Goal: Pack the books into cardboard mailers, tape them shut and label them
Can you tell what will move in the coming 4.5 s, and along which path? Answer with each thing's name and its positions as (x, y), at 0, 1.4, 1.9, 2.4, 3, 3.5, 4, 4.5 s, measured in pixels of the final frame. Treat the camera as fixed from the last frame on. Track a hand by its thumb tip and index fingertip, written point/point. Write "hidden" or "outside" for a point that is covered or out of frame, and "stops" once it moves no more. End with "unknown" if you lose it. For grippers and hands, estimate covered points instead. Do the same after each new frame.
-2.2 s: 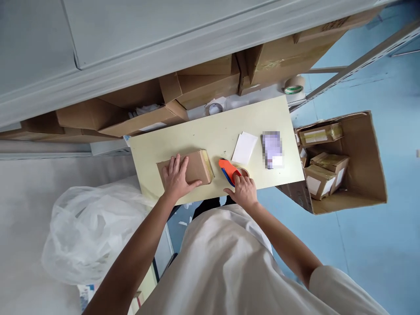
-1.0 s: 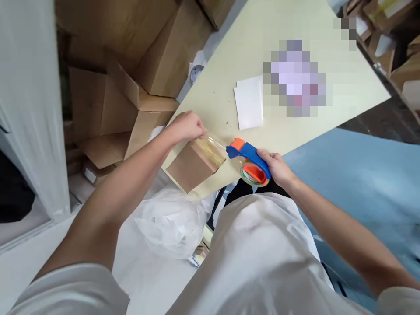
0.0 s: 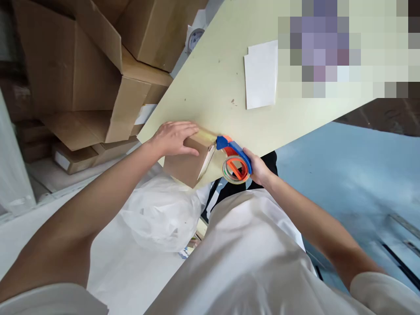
small brown cardboard parcel: (190, 156) (185, 144) (179, 147) (185, 141) (183, 140) (184, 139) (177, 140) (179, 143)
orange and blue tape dispenser: (234, 159) (219, 126) (221, 130) (214, 125) (229, 135) (223, 131) (212, 114) (243, 151)
left hand: (197, 153)/(199, 131) (169, 142)/(147, 132) (182, 142)/(166, 123) (171, 141)/(154, 133) (189, 139)/(166, 111) (175, 143)/(149, 132) (198, 154)/(171, 120) (199, 156)/(173, 122)
right hand: (241, 146)/(231, 151) (227, 140)/(218, 116) (233, 147)/(220, 122) (221, 141)/(212, 117) (238, 151)/(224, 125) (228, 148)/(225, 120) (223, 130)/(209, 112) (252, 157)/(231, 138)

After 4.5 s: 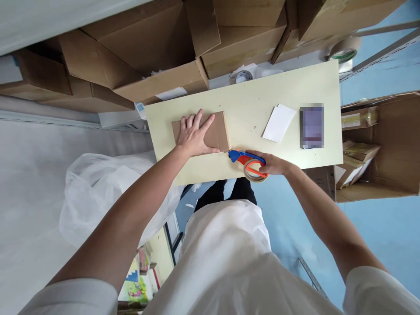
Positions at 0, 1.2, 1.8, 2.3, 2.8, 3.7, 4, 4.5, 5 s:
small brown cardboard parcel: (201, 134) (201, 134) (203, 136) (203, 136) (214, 145) stops
orange and blue tape dispenser: (249, 164) (238, 86) hidden hidden hidden hidden hidden hidden hidden
white adhesive label: (279, 123) (279, 123) (279, 123) (279, 123) (279, 123) (279, 123) (276, 122) (291, 118) (273, 88)
spare white adhesive label: hidden hidden hidden hidden hidden hidden hidden (301, 106) (284, 122)
left hand: (217, 152)/(211, 116) (189, 162)/(185, 140) (192, 164)/(171, 143) (195, 162)/(186, 149) (191, 155)/(192, 155) (208, 142)/(186, 127) (255, 135)/(250, 116) (283, 124)/(283, 128) (292, 111)/(295, 115)
right hand: (256, 170)/(244, 151) (262, 150)/(260, 97) unknown

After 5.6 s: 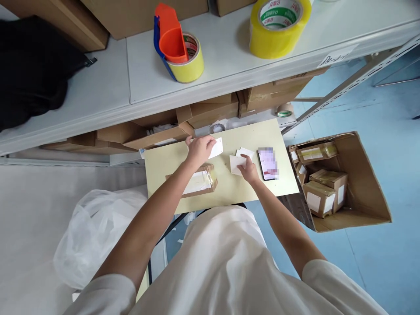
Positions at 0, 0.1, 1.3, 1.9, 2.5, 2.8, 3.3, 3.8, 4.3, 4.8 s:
white adhesive label: (211, 149) (208, 151) (173, 221) (174, 221) (172, 215) (165, 206) (159, 209) (184, 215) (192, 189) (199, 179)
white label backing paper: hidden hidden hidden hidden hidden hidden hidden (172, 218) (157, 189) (130, 127)
left hand: (215, 142)/(215, 145) (209, 143)/(209, 146) (159, 231)/(168, 221) (161, 230)/(171, 227) (163, 229)/(172, 224) (162, 227)/(171, 223) (159, 231)/(166, 232) (165, 219)/(167, 221) (143, 188)/(144, 190) (125, 128)/(129, 129)
right hand: (239, 166)/(241, 155) (239, 164)/(249, 149) (167, 232)/(164, 225) (168, 233)/(167, 225) (176, 227)/(164, 220) (174, 226)/(164, 219) (162, 234)/(161, 227) (180, 223)/(185, 221) (206, 201)/(211, 199) (211, 195)/(214, 194)

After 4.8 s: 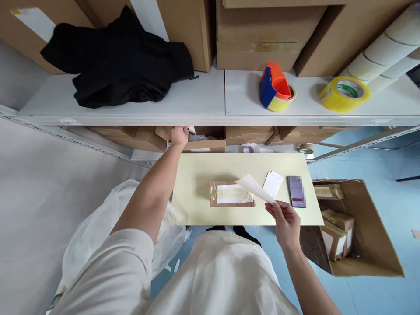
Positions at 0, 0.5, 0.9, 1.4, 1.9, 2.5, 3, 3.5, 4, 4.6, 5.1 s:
small brown cardboard parcel: (232, 193) (232, 193) (232, 193) (232, 193) (232, 193) (232, 193) (231, 188) (232, 192) (314, 221) (419, 241) hidden
white adhesive label: (255, 188) (242, 180) (247, 200) (239, 212) (236, 193) (237, 189) (234, 188) (237, 192) (315, 222) (417, 240) hidden
left hand: (187, 130)/(190, 131) (250, 211)/(250, 197) (234, 205)/(234, 201) (225, 211)/(217, 199) (216, 193)/(214, 185) (233, 196)/(231, 180) (228, 190)/(218, 175) (218, 195)/(216, 188) (286, 215)/(276, 194) (399, 225)/(387, 206) (316, 213)/(310, 201)
right hand: (276, 204)/(273, 205) (256, 195)/(255, 195) (263, 207)/(266, 189) (256, 210)/(254, 211) (251, 191)/(249, 192) (251, 188)/(257, 180) (245, 192)/(251, 179) (251, 197)/(252, 188) (341, 246)/(336, 234) (417, 269)/(409, 260) (381, 237)/(371, 226)

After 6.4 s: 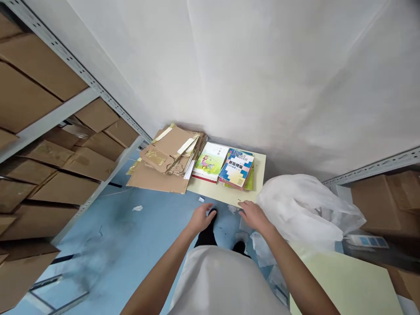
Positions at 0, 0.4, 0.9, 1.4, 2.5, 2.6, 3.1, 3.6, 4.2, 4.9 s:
blue, white and yellow textbook: (237, 167) (236, 168) (230, 177) (228, 183) outside outside outside outside outside outside
left hand: (215, 211)/(215, 205) (224, 176)/(223, 173) (218, 180)/(217, 184) (216, 183)/(219, 182) outside outside outside outside outside outside
right hand: (241, 212)/(238, 207) (234, 188)/(235, 172) (232, 194)/(229, 182) (222, 203)/(235, 188) outside outside outside unknown

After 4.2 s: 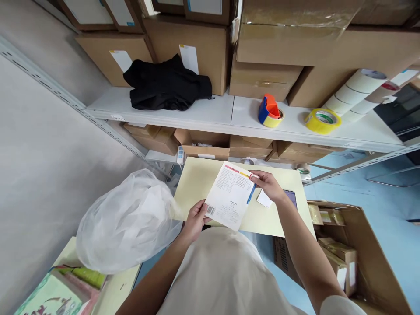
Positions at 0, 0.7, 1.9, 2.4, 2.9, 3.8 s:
blue, white and yellow textbook: (230, 195) (236, 200) (229, 188) (219, 184) (209, 184) (197, 171)
left hand: (208, 206)/(212, 202) (214, 221)/(215, 213) (211, 201)/(212, 196) (203, 200)/(207, 195) (195, 195)/(196, 185) (184, 178)/(189, 173)
right hand: (251, 177)/(247, 174) (257, 178)/(256, 175) (232, 172)/(230, 170) (235, 192)/(232, 182) (221, 191)/(220, 184) (206, 175)/(204, 178)

